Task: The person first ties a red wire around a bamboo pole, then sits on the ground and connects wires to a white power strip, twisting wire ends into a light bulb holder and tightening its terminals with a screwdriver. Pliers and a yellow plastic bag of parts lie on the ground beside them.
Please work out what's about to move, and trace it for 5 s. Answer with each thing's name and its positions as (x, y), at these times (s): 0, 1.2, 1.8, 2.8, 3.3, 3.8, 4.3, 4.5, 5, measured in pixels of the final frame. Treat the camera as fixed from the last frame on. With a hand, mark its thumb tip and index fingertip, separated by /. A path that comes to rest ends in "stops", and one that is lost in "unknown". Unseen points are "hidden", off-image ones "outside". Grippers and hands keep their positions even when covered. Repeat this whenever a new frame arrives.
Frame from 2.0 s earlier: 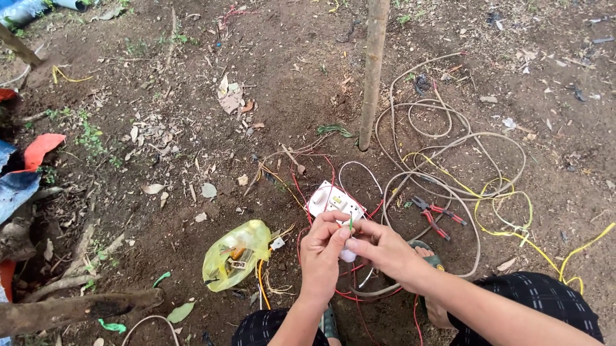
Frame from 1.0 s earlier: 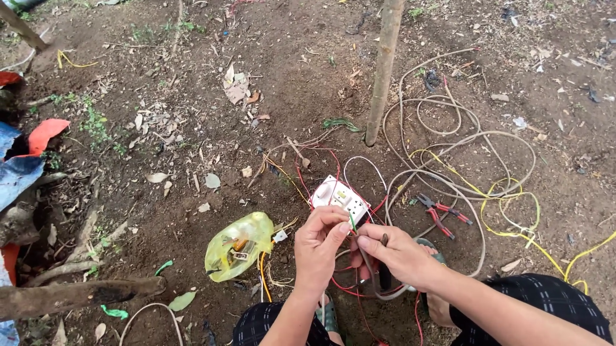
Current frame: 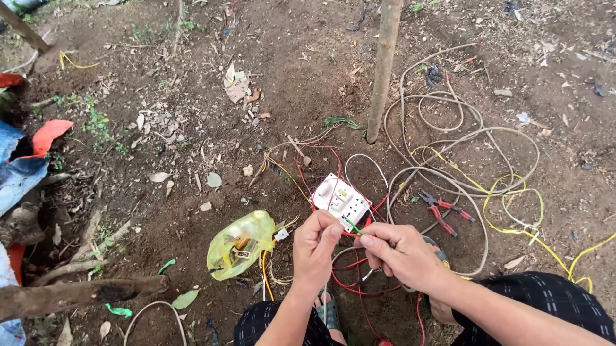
grey cable with green and red wire ends: (361, 234) (393, 240) (422, 274) (403, 281) (335, 235) (347, 208) (355, 206) (352, 209) (351, 213)
white light bulb holder: hidden hidden hidden hidden (224, 230) (317, 211) (328, 227) (328, 231) (322, 235)
small white bulb holder cap: hidden hidden (385, 273) (374, 258) hidden hidden hidden hidden hidden
yellow plastic bag of parts: (241, 245) (241, 245) (241, 245) (241, 255) (229, 251) stops
left hand: (339, 227)/(339, 237) (216, 279)/(212, 260) (237, 260)/(240, 252) (236, 257)/(232, 255) (215, 231)/(218, 222) (301, 204)/(313, 195) (310, 221)/(324, 213) (311, 221)/(327, 219) (309, 211)/(338, 217)
right hand: (366, 241)/(357, 251) (400, 251)/(382, 238) (427, 284)/(415, 277) (407, 288)/(398, 285) (340, 241)/(332, 244) (349, 219)/(340, 217) (344, 220)/(344, 216) (341, 224)/(344, 223) (338, 227)/(340, 226)

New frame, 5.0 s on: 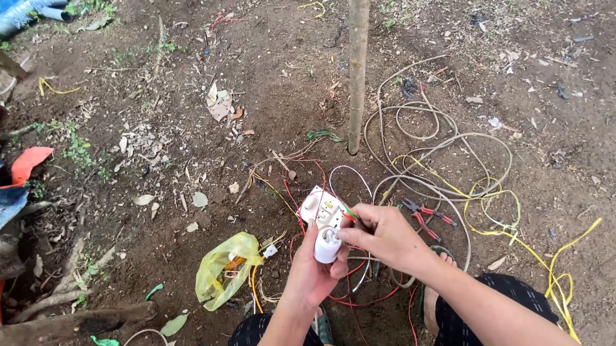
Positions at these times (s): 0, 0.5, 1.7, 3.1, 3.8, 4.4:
grey cable with green and red wire ends: (356, 220) (353, 221) (349, 223) (350, 232) (352, 240) (351, 235)
left hand: (311, 220)/(342, 224) (317, 222)/(345, 223) (326, 225)/(347, 225) (308, 219)/(327, 229) (305, 221)/(322, 225) (326, 232)/(327, 227)
right hand: (344, 236)/(346, 235) (344, 239)/(343, 239) (345, 240)/(341, 235) (354, 240)/(352, 242) (349, 248)/(346, 248) (354, 241)/(353, 246)

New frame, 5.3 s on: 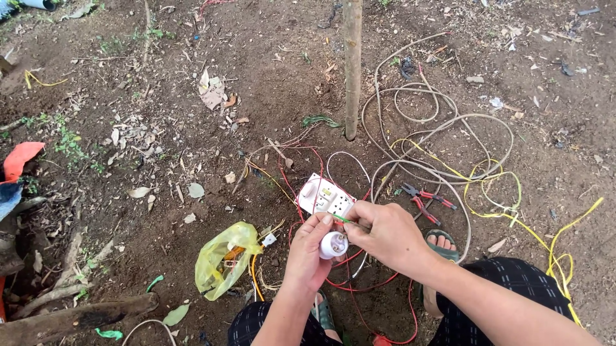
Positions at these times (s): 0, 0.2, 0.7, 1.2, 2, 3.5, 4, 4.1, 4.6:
white light bulb holder: (333, 245) (332, 246) (322, 239) (319, 234) (320, 235) (314, 233) stops
left hand: (327, 217)/(332, 218) (328, 219)/(332, 224) (316, 210)/(325, 208) (309, 207)/(318, 206) (309, 206)/(319, 208) (299, 203)/(313, 207) stops
right hand: (352, 229)/(353, 230) (353, 229)/(354, 228) (348, 227)/(347, 231) (346, 233)/(345, 237) (349, 234)/(347, 239) (343, 231)/(341, 234) (340, 235)/(339, 241) stops

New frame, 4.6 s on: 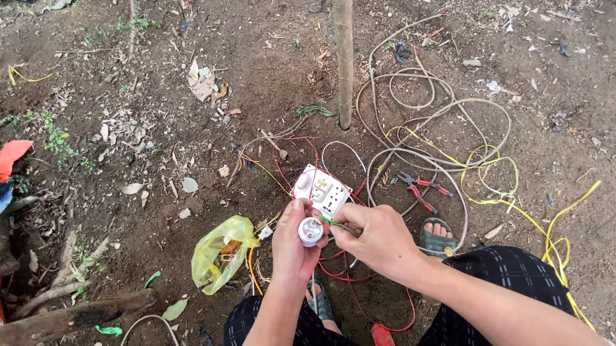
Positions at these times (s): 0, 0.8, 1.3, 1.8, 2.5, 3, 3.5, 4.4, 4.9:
grey cable with green and red wire ends: (340, 226) (330, 214) (333, 217) (338, 206) (342, 213) (337, 209) (339, 230) stops
white light bulb holder: (310, 232) (322, 242) (325, 243) (328, 238) (326, 239) (322, 240) (308, 236) stops
left hand: (294, 199)/(306, 202) (317, 213)/(319, 211) (320, 212)/(323, 211) (321, 211)/(324, 207) (318, 209)/(322, 205) (318, 212)/(319, 209) (301, 200)/(312, 200) (304, 200)/(309, 200) (306, 203)/(310, 203)
right hand: (338, 227)/(336, 233) (342, 223)/(338, 210) (341, 227)/(337, 223) (346, 208)/(351, 223) (342, 216)/(344, 222) (339, 218)/(339, 228) (340, 239)/(341, 242) (335, 239)/(338, 240) (335, 237)/(339, 240)

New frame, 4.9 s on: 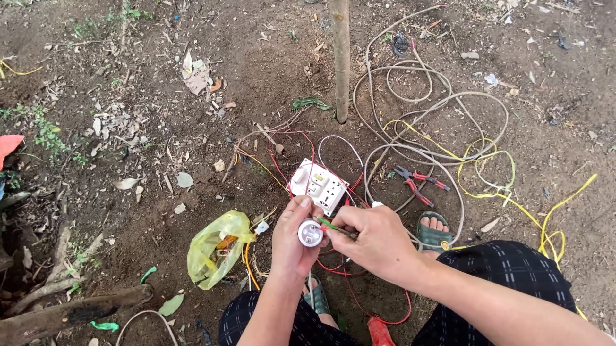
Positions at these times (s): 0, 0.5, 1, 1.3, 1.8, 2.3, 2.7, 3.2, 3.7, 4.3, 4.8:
grey cable with green and red wire ends: (339, 230) (338, 227) (339, 226) (335, 221) (336, 223) (337, 225) (338, 212) (338, 208) (336, 215) (341, 226) (333, 226)
white light bulb holder: (310, 234) (312, 234) (315, 233) (314, 234) (315, 233) (319, 234) (318, 225) (315, 213) (317, 219) (316, 216) (302, 206)
black-handled screwdriver: hidden hidden hidden hidden hidden hidden hidden hidden hidden (373, 243) (382, 171)
left hand: (305, 200)/(309, 200) (305, 203)/(308, 202) (302, 201)/(305, 204) (303, 200)/(305, 204) (305, 201)/(309, 206) (309, 201)/(313, 207) (287, 195)/(315, 205) (342, 224)/(314, 190) (343, 227)/(329, 201) (338, 222)/(327, 203) (325, 208)/(313, 195)
right hand: (334, 235)/(338, 237) (333, 232)/(337, 234) (336, 229)/(334, 235) (336, 233)/(333, 236) (334, 227)/(334, 234) (335, 229)/(335, 237) (333, 217)/(332, 226) (334, 212)/(332, 220) (337, 215)/(339, 223) (337, 214)/(339, 224) (372, 176)/(370, 163)

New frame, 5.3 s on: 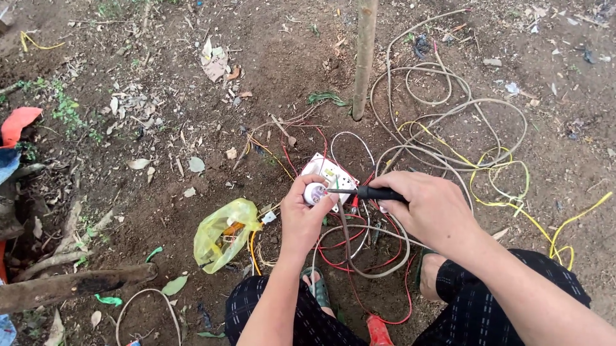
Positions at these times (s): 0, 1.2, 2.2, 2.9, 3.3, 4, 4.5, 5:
black-handled screwdriver: (371, 193) (364, 193) (361, 194) (363, 195) (360, 198) (358, 196) (358, 194) (363, 201)
right hand: (384, 205)/(374, 187) (383, 202)/(380, 192) (380, 198)/(383, 191) (376, 204)/(388, 194) (377, 204)/(382, 197) (371, 202)/(373, 190) (374, 204)/(370, 189) (372, 212)/(367, 198)

